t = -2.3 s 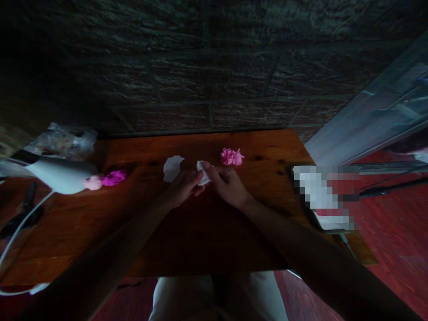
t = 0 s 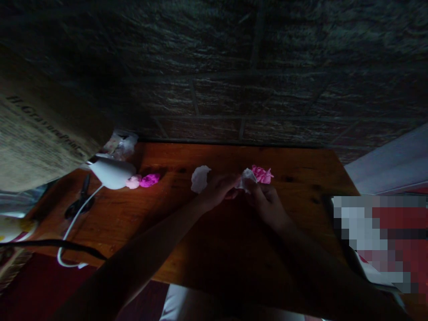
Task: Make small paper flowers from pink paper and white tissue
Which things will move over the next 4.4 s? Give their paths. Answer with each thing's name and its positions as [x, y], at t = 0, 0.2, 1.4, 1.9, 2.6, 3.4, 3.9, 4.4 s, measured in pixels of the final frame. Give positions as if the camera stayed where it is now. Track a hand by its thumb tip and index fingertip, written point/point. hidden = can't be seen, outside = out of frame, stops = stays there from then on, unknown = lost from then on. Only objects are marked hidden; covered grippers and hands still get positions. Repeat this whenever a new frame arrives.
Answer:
white tissue piece: [247, 179] [246, 182] [240, 196] [239, 196] [240, 194] [245, 188] [248, 183] [247, 182]
left hand: [241, 177]/[234, 191] [243, 179]/[233, 190] [245, 183]/[236, 196] [241, 177]/[230, 194] [242, 191]/[232, 200] [246, 190]/[237, 200] [247, 184]/[243, 192] [247, 188]/[237, 201]
right hand: [245, 180]/[253, 202] [246, 182]/[253, 204] [233, 199]/[244, 212] [236, 188]/[239, 199] [240, 182]/[240, 198] [244, 181]/[242, 198] stops

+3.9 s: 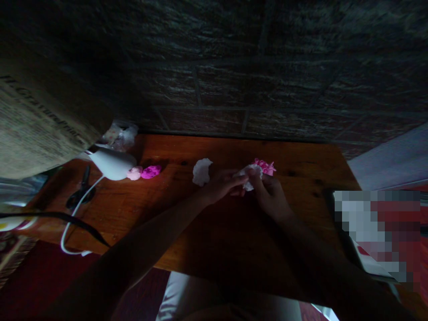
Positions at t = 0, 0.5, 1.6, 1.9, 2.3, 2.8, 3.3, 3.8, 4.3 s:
white tissue piece: [251, 176] [250, 174] [248, 169] [247, 168] [244, 170] [247, 166] [245, 175] [243, 175] [242, 178]
left hand: [249, 176]/[245, 185] [250, 180]/[239, 193] [248, 176]/[234, 190] [251, 174]/[237, 190] [248, 178]/[233, 191] [247, 172]/[237, 191] [247, 180]/[234, 195] [245, 175]/[237, 190] [244, 168]/[238, 177]
right hand: [248, 170]/[240, 190] [247, 171]/[242, 191] [248, 172]/[248, 194] [247, 172]/[248, 190] [246, 172]/[247, 190] [247, 172]/[243, 185] [246, 172]/[244, 184] [245, 174]/[245, 180] [245, 172]/[245, 168]

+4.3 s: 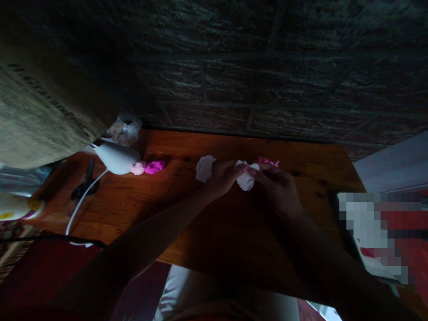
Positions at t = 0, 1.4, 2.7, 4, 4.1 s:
left hand: [248, 165]/[241, 175] [248, 167]/[246, 169] [247, 170]/[245, 164] [250, 170]/[247, 177] [250, 170]/[247, 179]
right hand: [250, 169]/[249, 166] [249, 176]/[249, 174] [250, 173]/[249, 162] [248, 181]/[249, 196] [247, 181]/[249, 197]

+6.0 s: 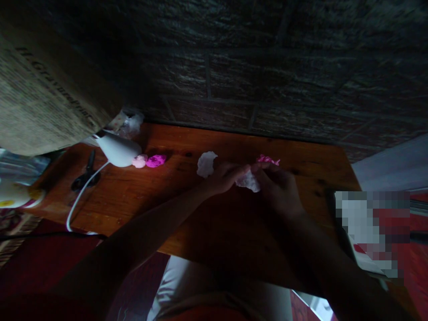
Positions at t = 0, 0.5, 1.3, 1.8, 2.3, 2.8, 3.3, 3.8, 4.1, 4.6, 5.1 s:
white tissue piece: [248, 179] [249, 171] [252, 169] [254, 171] [255, 166] [250, 172] [250, 168] [252, 171] stops
left hand: [249, 166]/[241, 180] [250, 169]/[242, 178] [253, 172]/[243, 189] [256, 179]/[249, 194] [257, 175]/[246, 189] [250, 170]/[238, 181] [249, 168]/[249, 166] [250, 165]/[250, 162] [250, 166]/[250, 162] [251, 168]/[250, 165] [251, 169]/[249, 162]

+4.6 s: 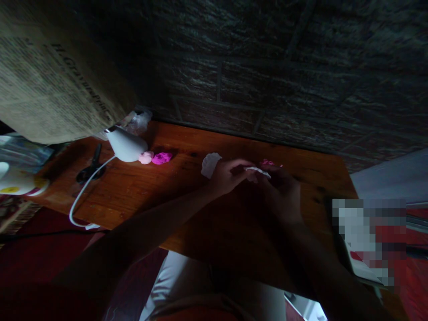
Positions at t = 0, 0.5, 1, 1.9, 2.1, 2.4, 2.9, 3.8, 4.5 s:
right hand: [257, 173]/[259, 168] [256, 172]/[260, 169] [261, 170]/[260, 167] [260, 174]/[258, 166] [258, 173]/[258, 167] [256, 174]/[254, 169] [259, 176]/[255, 169] [256, 173]/[255, 170] [253, 174]/[251, 171]

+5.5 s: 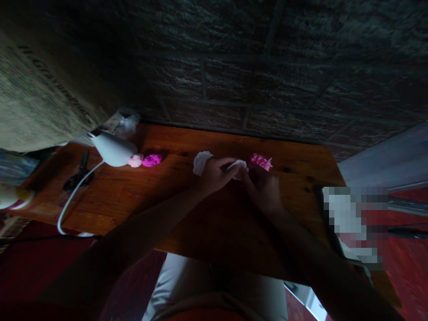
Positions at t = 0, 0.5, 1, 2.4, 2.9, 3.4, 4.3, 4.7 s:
left hand: [240, 165]/[241, 164] [241, 168]/[241, 164] [241, 175]/[242, 169] [240, 170]/[243, 162] [234, 161]/[235, 158] [239, 166]/[239, 161] [241, 172]/[241, 168] [239, 174]/[238, 168]
right hand: [241, 171]/[242, 174] [241, 171]/[243, 182] [243, 171]/[243, 182] [241, 169]/[243, 179] [236, 171]/[237, 171] [243, 167]/[244, 162] [243, 169]/[236, 170] [242, 170]/[237, 166]

